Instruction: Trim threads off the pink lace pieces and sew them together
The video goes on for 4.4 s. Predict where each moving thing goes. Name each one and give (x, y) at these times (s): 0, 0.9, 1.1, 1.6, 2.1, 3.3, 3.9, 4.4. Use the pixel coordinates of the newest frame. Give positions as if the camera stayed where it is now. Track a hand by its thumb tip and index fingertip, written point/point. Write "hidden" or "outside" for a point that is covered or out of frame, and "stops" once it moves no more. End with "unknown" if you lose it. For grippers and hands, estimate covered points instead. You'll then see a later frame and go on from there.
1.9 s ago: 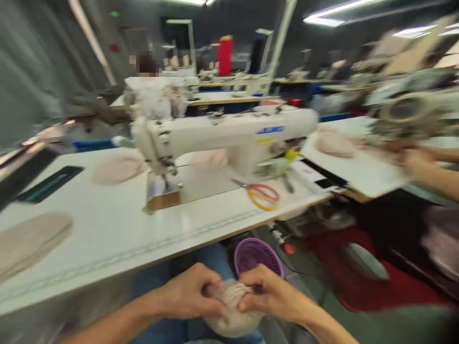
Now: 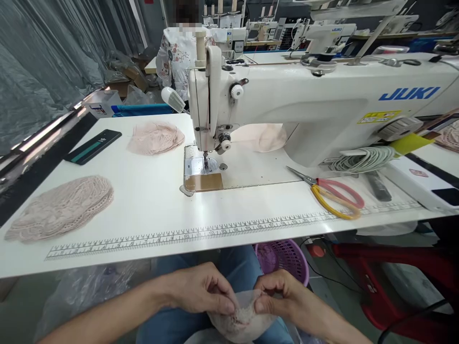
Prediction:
pink lace piece: (242, 317) (243, 323) (247, 322) (245, 332) (246, 334) (236, 335) (242, 335) (240, 324)
left hand: (243, 318)/(246, 319) (237, 308)/(241, 319) (233, 324)/(242, 319) (231, 342)/(245, 330) (233, 342)/(242, 331) (223, 329)/(231, 329) outside outside/(232, 337)
right hand: (249, 307)/(252, 316) (257, 300)/(265, 315) (255, 299)/(263, 315) (255, 308)/(265, 327) (255, 310)/(265, 326) (247, 328)/(259, 339) (253, 332)/outside (250, 330)/(255, 343)

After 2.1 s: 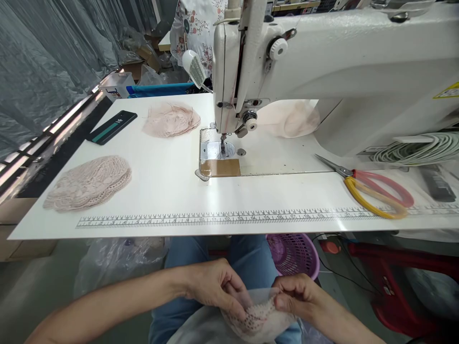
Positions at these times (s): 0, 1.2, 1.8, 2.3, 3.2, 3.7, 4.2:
pink lace piece: (260, 317) (249, 317) (255, 317) (254, 307) (256, 325) (252, 321) (248, 320)
left hand: (248, 324)/(254, 313) (237, 310)/(244, 310) (251, 330)/(246, 325) (242, 339)/(245, 318) (249, 328)/(248, 327) (237, 323)/(246, 319) (228, 321)/(241, 322)
right hand: (270, 297)/(278, 313) (262, 313)/(272, 323) (268, 317)/(274, 331) (266, 316)/(268, 326) (268, 321)/(271, 332) (269, 310)/(271, 323) (263, 304)/(266, 322)

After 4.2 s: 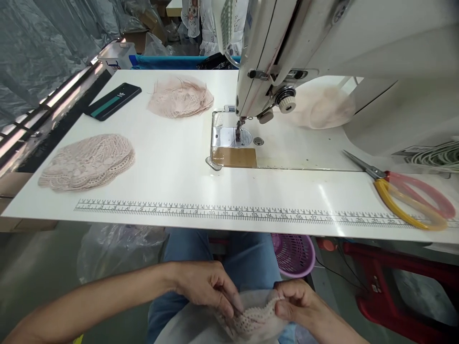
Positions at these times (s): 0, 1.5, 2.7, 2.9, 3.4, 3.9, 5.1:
pink lace piece: (256, 319) (235, 321) (237, 307) (238, 308) (239, 305) (236, 304) (237, 310)
left hand: (238, 323)/(247, 318) outside/(228, 314) (234, 316)/(235, 307) (231, 316)/(235, 307) (234, 313)/(235, 305) (232, 298)/(233, 302) (216, 320)/(232, 305)
right hand: (274, 306)/(273, 321) (247, 301)/(254, 311) (245, 299)/(260, 314) (247, 303)/(254, 317) (246, 316)/(257, 313) (245, 296)/(251, 306) (249, 300)/(248, 309)

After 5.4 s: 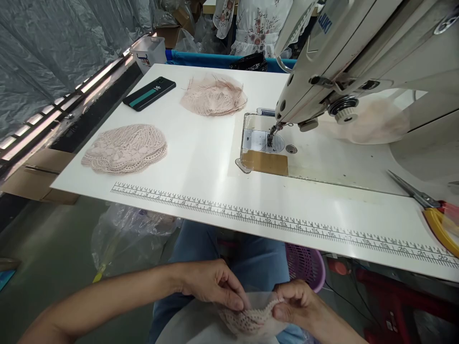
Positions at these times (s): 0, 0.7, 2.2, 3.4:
pink lace piece: (254, 317) (252, 314) (256, 321) (261, 228)
left hand: (246, 312)/(253, 310) (245, 306)/(252, 306) (251, 329)/(256, 318) (306, 192)/(258, 209)
right hand: (270, 310)/(267, 320) (270, 306)/(271, 321) (273, 323)/(273, 325) (361, 233)/(329, 219)

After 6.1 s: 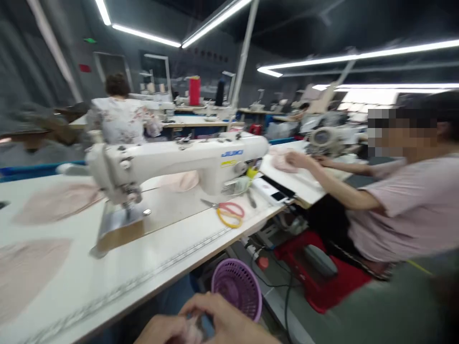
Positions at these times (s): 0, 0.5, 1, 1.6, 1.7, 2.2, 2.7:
pink lace piece: (192, 332) hidden hidden outside (201, 340) (208, 329) (159, 264)

